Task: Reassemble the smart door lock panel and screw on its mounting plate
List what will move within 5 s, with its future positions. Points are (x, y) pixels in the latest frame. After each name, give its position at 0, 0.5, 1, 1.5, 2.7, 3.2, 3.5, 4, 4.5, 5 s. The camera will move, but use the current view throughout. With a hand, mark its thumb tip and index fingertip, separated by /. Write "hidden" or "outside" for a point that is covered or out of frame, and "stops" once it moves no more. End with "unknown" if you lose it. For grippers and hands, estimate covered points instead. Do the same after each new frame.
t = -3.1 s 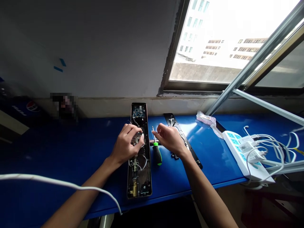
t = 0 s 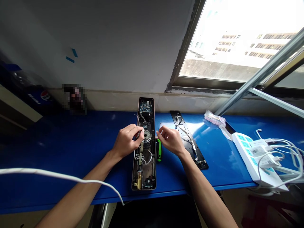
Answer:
green and black screwdriver: (160, 146) (159, 147) (167, 134) (175, 102) (171, 114) (178, 103) (187, 90) (180, 86) (173, 88) (173, 88)
tiny screw: hidden hidden hidden hidden hidden (168, 128) (159, 117) (150, 104) (151, 105) (149, 108)
left hand: (143, 132)/(144, 132) (142, 130)/(144, 129) (142, 122)/(143, 117) (154, 119)/(152, 99) (161, 126)/(160, 110) (160, 127)/(159, 108) (155, 123)/(161, 111) (149, 110)/(152, 108) (148, 113)/(152, 108) (147, 115)/(153, 109)
right hand: (157, 133)/(159, 136) (156, 139)/(159, 137) (165, 133)/(167, 129) (174, 102)/(176, 96) (168, 114)/(166, 111) (175, 101)/(171, 90) (183, 84)/(188, 75) (179, 77)/(188, 75) (174, 79)/(181, 77) (172, 81)/(181, 79)

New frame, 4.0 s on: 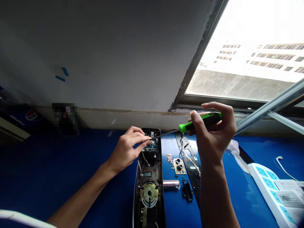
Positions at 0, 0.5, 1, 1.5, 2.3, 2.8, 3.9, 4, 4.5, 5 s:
green and black screwdriver: (192, 125) (183, 124) (183, 124) (184, 125) (172, 109) (149, 112) (143, 116) (140, 114) (143, 115) (145, 117)
tiny screw: (152, 139) (153, 139) (150, 144) (151, 145) (144, 133) hidden hidden hidden hidden hidden
left hand: (151, 142)/(154, 140) (148, 145)/(154, 138) (147, 148)/(155, 141) (148, 150)/(155, 142) (145, 139)/(149, 126) (145, 141)/(148, 130) stops
right hand: (192, 112)/(203, 108) (183, 111)/(193, 108) (180, 113)/(193, 111) (180, 112)/(194, 113) (167, 116)/(188, 88) (148, 122)/(150, 96) (147, 119)/(141, 102) (150, 117)/(138, 100) (150, 117)/(145, 100) (154, 121)/(149, 103)

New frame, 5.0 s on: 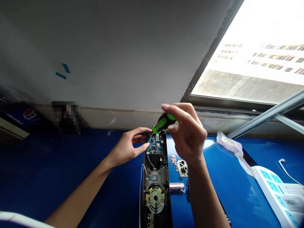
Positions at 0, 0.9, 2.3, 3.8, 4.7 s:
green and black screwdriver: (162, 124) (162, 125) (177, 126) (196, 137) (213, 123)
left hand: (150, 144)/(153, 130) (151, 145)/(153, 131) (152, 143)/(155, 131) (168, 156)/(176, 151) (162, 147)/(164, 145)
right hand: (167, 126)/(165, 107) (164, 128)/(163, 108) (172, 134)/(185, 112) (191, 136)/(195, 125) (209, 119)/(231, 107)

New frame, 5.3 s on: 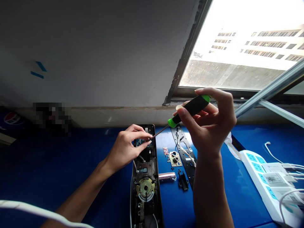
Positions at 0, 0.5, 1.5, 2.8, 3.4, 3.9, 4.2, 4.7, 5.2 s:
green and black screwdriver: (183, 113) (176, 118) (165, 130) (162, 128) (163, 128) (160, 128) (161, 128) (160, 131) (161, 137)
left hand: (149, 142)/(152, 137) (150, 144)/(155, 138) (151, 153)/(153, 134) stops
right hand: (179, 111)/(198, 96) (166, 126)/(184, 95) (160, 136)/(158, 117) (170, 127)/(165, 112) (167, 132)/(163, 113) (169, 131)/(160, 111) (168, 132)/(161, 113) (165, 137)/(157, 118) (160, 148)/(153, 127)

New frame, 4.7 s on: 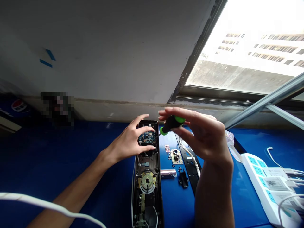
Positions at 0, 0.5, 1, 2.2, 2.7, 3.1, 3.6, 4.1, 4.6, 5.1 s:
green and black screwdriver: (170, 125) (169, 131) (177, 125) (193, 118) (195, 115) (185, 116) (176, 107) (173, 106) (174, 110) (174, 110)
tiny screw: hidden hidden hidden (170, 149) (158, 139) (156, 140) hidden hidden hidden hidden
left hand: (154, 148)/(156, 131) (154, 149)/(155, 132) (154, 149)/(156, 131) (156, 148)/(162, 139) (156, 143)/(157, 143) (156, 142)/(156, 141) (155, 136)/(154, 123) (155, 137)/(155, 125) stops
right hand: (173, 132)/(168, 110) (167, 142)/(164, 119) (171, 134)/(174, 113) (185, 119)/(193, 99) (186, 117)/(211, 96) (174, 131)/(199, 89) (170, 117)/(183, 89) (177, 111)/(179, 86) (180, 112)/(185, 93) (177, 112)/(181, 94)

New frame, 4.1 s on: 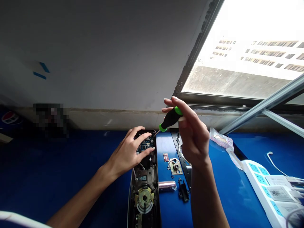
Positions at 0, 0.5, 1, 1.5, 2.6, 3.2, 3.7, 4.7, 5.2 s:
green and black screwdriver: (169, 120) (170, 126) (169, 125) (167, 124) (166, 123) (164, 128) (181, 141) (187, 130) (176, 125)
tiny screw: hidden hidden hidden hidden hidden hidden hidden (160, 163) (139, 146)
left hand: (152, 148)/(152, 134) (152, 147)/(153, 135) (151, 147)/(153, 136) (151, 148)/(153, 137) (151, 148)/(153, 137) (151, 147)/(153, 137) (160, 157)/(163, 149) (137, 150)/(149, 147) (140, 148)/(144, 146)
right hand: (173, 124)/(174, 101) (176, 127)/(179, 110) (173, 127)/(175, 110) (177, 125)/(174, 108) (170, 126)/(169, 105) (162, 132)/(161, 116) (175, 143)/(175, 132) (182, 126)/(192, 109) (176, 120)/(194, 107)

